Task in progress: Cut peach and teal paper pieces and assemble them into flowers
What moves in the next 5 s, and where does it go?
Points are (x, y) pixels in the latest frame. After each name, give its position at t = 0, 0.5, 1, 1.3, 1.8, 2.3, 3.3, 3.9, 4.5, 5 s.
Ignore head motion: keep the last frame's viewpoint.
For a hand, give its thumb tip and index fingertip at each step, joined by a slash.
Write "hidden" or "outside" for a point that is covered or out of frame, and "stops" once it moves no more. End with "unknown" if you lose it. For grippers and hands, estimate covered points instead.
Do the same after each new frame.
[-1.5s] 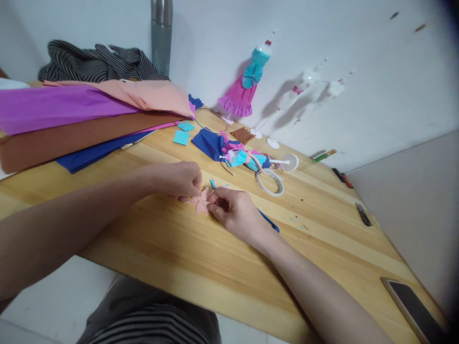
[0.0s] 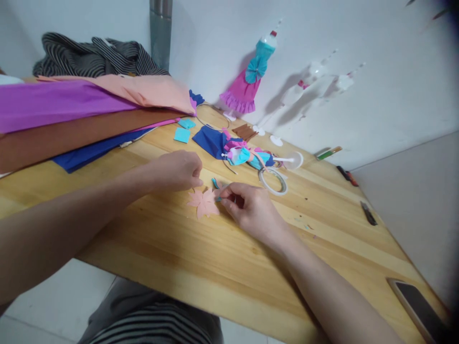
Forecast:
left hand: (197, 181)/(189, 184) (204, 189)/(198, 195) (199, 190)/(194, 196) (197, 183)/(194, 190) (202, 192)/(205, 198) (199, 196)/(198, 198) (198, 195)/(196, 198) (196, 198)/(194, 200) (195, 198)/(193, 200) (199, 193)/(193, 195)
right hand: (225, 202)/(222, 205) (225, 198)/(215, 195) (232, 190)/(221, 187) (224, 200)/(212, 202) (222, 204)/(211, 205) (221, 204)/(211, 207) (216, 215)/(206, 221) (222, 210)/(209, 215) (227, 216)/(214, 224) (223, 210)/(212, 220)

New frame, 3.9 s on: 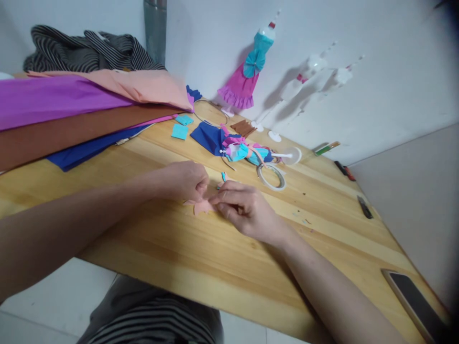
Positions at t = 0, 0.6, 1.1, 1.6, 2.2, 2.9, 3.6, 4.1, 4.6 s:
blue thread snips: (271, 215) (271, 215) (271, 215) (271, 215) (271, 215) (271, 215) (253, 198) (243, 197) (243, 195)
left hand: (194, 195)/(193, 197) (193, 195)/(191, 197) (198, 190)/(192, 192) (214, 159)/(204, 172) (218, 154)/(209, 175) (214, 161)/(203, 175) (227, 185)/(223, 194) (228, 189)/(226, 193) (236, 184)/(229, 191)
right hand: (221, 206)/(208, 211) (226, 212)/(213, 220) (222, 206)/(211, 216) (240, 183)/(234, 185) (241, 181)/(236, 183) (250, 183)/(248, 182) (257, 203)/(259, 200) (252, 202)/(254, 198) (253, 201)/(253, 201)

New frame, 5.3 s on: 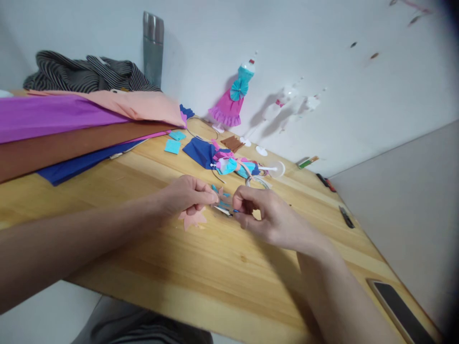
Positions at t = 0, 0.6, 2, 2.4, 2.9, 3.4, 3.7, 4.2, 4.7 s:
blue thread snips: (229, 210) (244, 198) (233, 197) (233, 200) (230, 198) (231, 200) (229, 199) stops
left hand: (221, 201)/(208, 206) (218, 190)/(215, 197) (221, 189)/(210, 202) (220, 187)/(214, 198) (219, 190)/(205, 204) (219, 188)/(212, 200) stops
right hand: (240, 215)/(241, 216) (245, 203)/(248, 199) (235, 201)/(224, 184) (235, 204)/(223, 187) (233, 203)/(223, 186) (232, 205)/(221, 188) (231, 204)/(220, 188) stops

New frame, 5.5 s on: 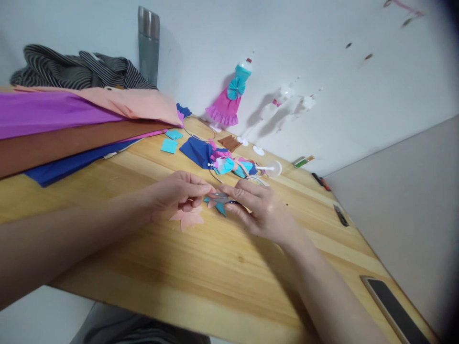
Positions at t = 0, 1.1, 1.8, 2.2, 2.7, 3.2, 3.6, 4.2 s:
blue thread snips: (226, 200) (239, 224) (249, 219) stops
left hand: (217, 189)/(205, 201) (215, 187)/(213, 197) (217, 198)/(200, 211) (218, 196)/(208, 209) (204, 192)/(210, 192) (203, 196)/(209, 198) (192, 186)/(201, 191) (193, 188)/(199, 193)
right hand: (228, 205)/(219, 189) (239, 225)/(238, 229) (225, 199)/(220, 206) (223, 197)/(222, 208) (216, 198)/(224, 206) (217, 197)/(212, 203) (203, 213)/(189, 211) (194, 217)/(192, 217)

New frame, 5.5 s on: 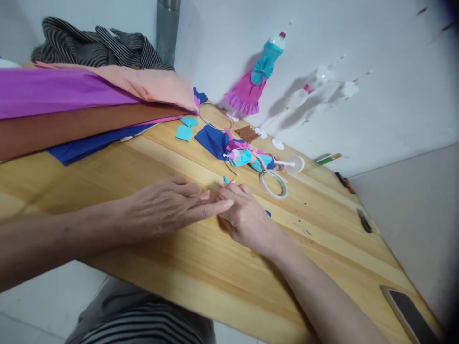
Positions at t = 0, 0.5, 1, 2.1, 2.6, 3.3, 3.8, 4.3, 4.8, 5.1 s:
peach paper flower cutout: (229, 190) (229, 190) (229, 190) (229, 190) (229, 190) (229, 190) (227, 181) (237, 182) (240, 180) (236, 184)
peach paper flower cutout: hidden hidden hidden hidden hidden (229, 189) (226, 181) (234, 183) (236, 180) (229, 182)
left hand: (194, 206)/(223, 203) (192, 205)/(223, 201) (177, 198)/(215, 182) (187, 196)/(217, 176) (191, 195)/(216, 176) (212, 173)/(207, 155) (201, 158)/(201, 145) (210, 168)/(208, 153) (225, 190)/(221, 159) (232, 184)/(225, 157)
right hand: (218, 207)/(219, 219) (219, 202)/(215, 215) (213, 209)/(201, 213) (226, 193)/(219, 194) (216, 207)/(203, 212) (240, 185)/(234, 185) (234, 185)/(231, 189) (243, 176)/(241, 187) (245, 173)/(247, 188) (239, 176)/(240, 190)

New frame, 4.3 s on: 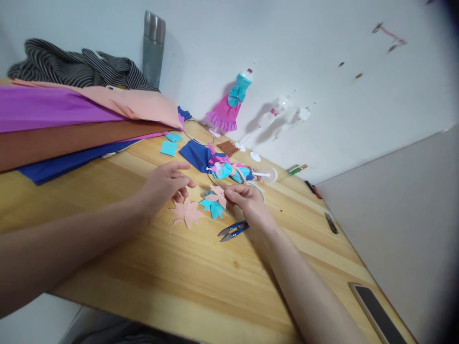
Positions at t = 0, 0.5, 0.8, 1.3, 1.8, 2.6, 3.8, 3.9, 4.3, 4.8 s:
peach paper flower cutout: (217, 196) (219, 194) (215, 198) (216, 199) (209, 204) (216, 195) (199, 211) (196, 214) (198, 215) (194, 216)
peach paper flower cutout: (216, 196) (217, 194) (211, 196) (183, 182) (180, 189) (173, 205) stops
left hand: (192, 183)/(191, 168) (207, 203)/(203, 174) (213, 198)/(208, 172) (177, 180)/(183, 160) (204, 204)/(212, 172) (187, 161)/(186, 153) (200, 206)/(204, 180) (197, 208)/(204, 182) (194, 211)/(208, 189) (187, 207)/(205, 196)
right hand: (223, 190)/(223, 200) (225, 187)/(227, 200) (219, 190)/(221, 202) (218, 191)/(218, 205) (212, 197)/(212, 211) (218, 193)/(219, 206) (206, 202)/(212, 215) (205, 206)/(210, 215) (203, 207)/(208, 217) (200, 210)/(203, 218)

